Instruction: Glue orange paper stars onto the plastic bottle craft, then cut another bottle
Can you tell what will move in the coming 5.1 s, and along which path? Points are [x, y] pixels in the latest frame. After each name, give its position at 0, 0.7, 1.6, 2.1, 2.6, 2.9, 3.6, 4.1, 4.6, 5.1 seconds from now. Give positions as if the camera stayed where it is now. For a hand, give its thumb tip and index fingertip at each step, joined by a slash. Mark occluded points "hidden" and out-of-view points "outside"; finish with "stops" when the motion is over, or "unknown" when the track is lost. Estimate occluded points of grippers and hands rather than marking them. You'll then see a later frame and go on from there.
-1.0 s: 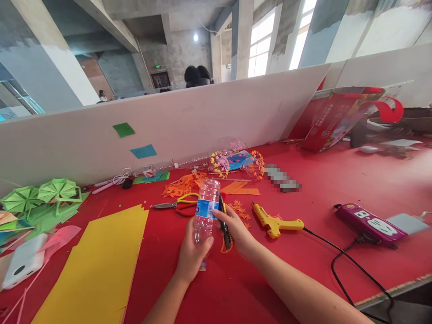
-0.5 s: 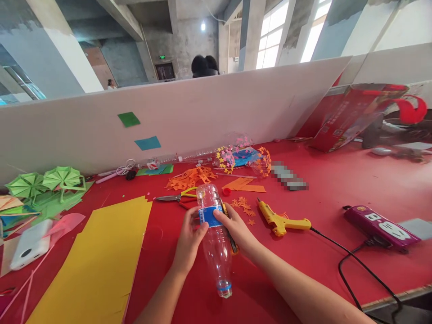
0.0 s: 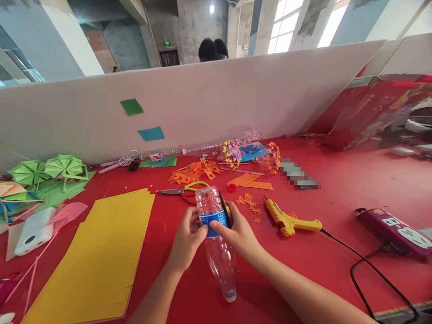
clear plastic bottle: [217, 241] [221, 237] [191, 216] [202, 223] [221, 238] [218, 241] [224, 218] [226, 217] [221, 220] [203, 217]
blue bottle label: [213, 223] [217, 215] [212, 227] [218, 213] [224, 238] [195, 247] [178, 301] [178, 301] hidden hidden
yellow and black utility knife: [227, 219] [239, 236] [236, 228] [232, 217] [249, 221] [249, 223] [252, 209] [253, 208] [249, 210] [242, 204]
left hand: [210, 223]/[206, 213] [199, 211]/[197, 207] [201, 209]/[196, 207] [200, 217]/[211, 209] [211, 213]/[223, 220] [192, 243]/[190, 244] [211, 216]/[210, 212] [202, 227]/[196, 230] [210, 230]/[209, 214] [197, 229]/[192, 219]
right hand: [209, 221]/[217, 207] [225, 206]/[219, 209] [219, 229]/[223, 221] [219, 213]/[224, 211] [243, 187]/[239, 199] [244, 190]/[241, 202] [249, 187]/[249, 193] [250, 186]/[251, 192] [245, 190]/[247, 193] [234, 201]/[236, 202]

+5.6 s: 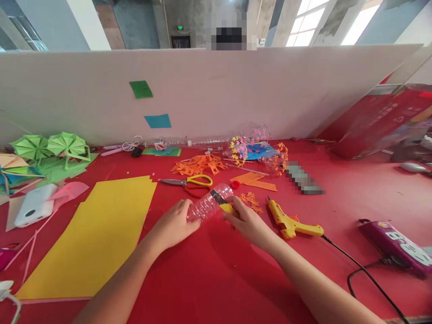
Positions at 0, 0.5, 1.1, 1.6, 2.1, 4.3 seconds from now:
yellow and black utility knife: [226, 206] [238, 231] [232, 219] [231, 221] [229, 220] [220, 216]
left hand: [197, 220]/[194, 212] [199, 221]/[197, 206] [200, 218]/[195, 207] [195, 210]/[194, 206] [199, 221]/[194, 210] [207, 221]/[198, 203]
right hand: [225, 214]/[223, 209] [232, 213]/[224, 221] [228, 223]/[232, 229] [228, 224]/[230, 230] [230, 225]/[230, 228] [226, 234]/[225, 224]

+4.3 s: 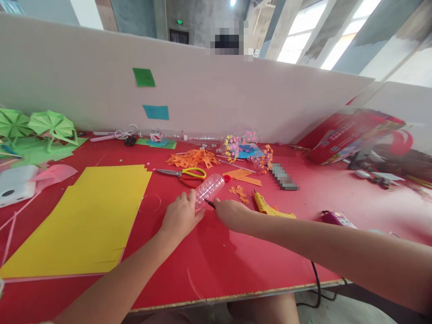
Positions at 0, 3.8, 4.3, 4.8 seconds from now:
clear plastic bottle: [203, 193] [195, 187] [194, 184] [190, 184]
yellow and black utility knife: [213, 205] hidden hidden [201, 198]
left hand: [201, 208]/[193, 192] [195, 198]/[187, 186] [190, 195]/[185, 185] [191, 191]/[185, 187]

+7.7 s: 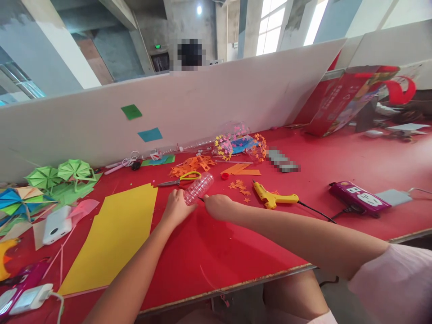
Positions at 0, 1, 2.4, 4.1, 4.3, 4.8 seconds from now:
clear plastic bottle: [193, 192] [189, 192] [177, 202] [170, 198] [176, 193] [175, 184]
yellow and black utility knife: [203, 200] [198, 199] [225, 207] hidden [208, 172] [208, 172]
scissors with yellow and red handles: [180, 181] [180, 181] [180, 181] hidden [212, 165] [213, 182]
clear plastic bottle bottom half: hidden hidden [198, 182] [197, 185] [191, 184] [180, 167]
left hand: [195, 204]/[188, 197] [190, 201]/[185, 198] [180, 192]/[180, 189] [176, 197]/[163, 185] [182, 196]/[168, 182] [183, 186]/[166, 175]
right hand: [205, 213]/[204, 205] [200, 210]/[201, 203] [213, 207]/[214, 205] unknown

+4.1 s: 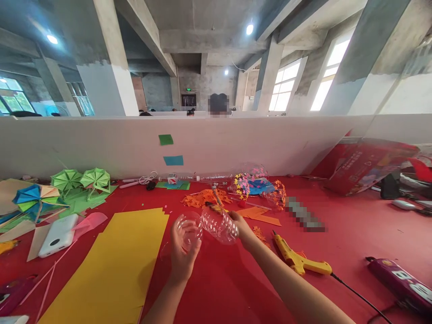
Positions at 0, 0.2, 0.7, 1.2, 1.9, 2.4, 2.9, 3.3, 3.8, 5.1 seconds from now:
clear plastic bottle: [188, 233] [194, 228] [196, 218] [192, 222] [201, 227] stops
scissors with yellow and red handles: hidden [248, 214] [247, 241] [243, 245] [241, 242] [241, 243] [244, 239] [247, 234] [243, 240] [238, 241]
clear plastic bottle bottom half: [219, 226] [211, 222] [204, 201] [209, 201] [219, 209] [221, 212] [205, 207] [194, 203] stops
left hand: [196, 235]/[182, 216] [200, 234]/[187, 214] [202, 222]/[189, 206] [198, 230]/[186, 209] [206, 234]/[198, 213] [206, 234]/[198, 213] [201, 230]/[193, 213] [192, 221]/[205, 219] [207, 233]/[196, 212] [203, 236]/[195, 213]

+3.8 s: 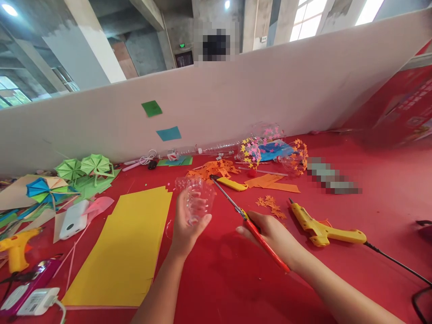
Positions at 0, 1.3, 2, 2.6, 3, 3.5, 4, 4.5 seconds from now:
clear plastic bottle: [197, 202] [199, 204] [200, 206] [199, 207] [200, 206] [199, 209] [197, 216] [194, 217]
left hand: [206, 211]/[193, 189] [205, 214]/[192, 191] [205, 215]/[194, 192] [204, 218]/[195, 194] [202, 219]/[195, 197] [200, 221]/[197, 199] [193, 213]/[200, 203] [189, 213]/[200, 205]

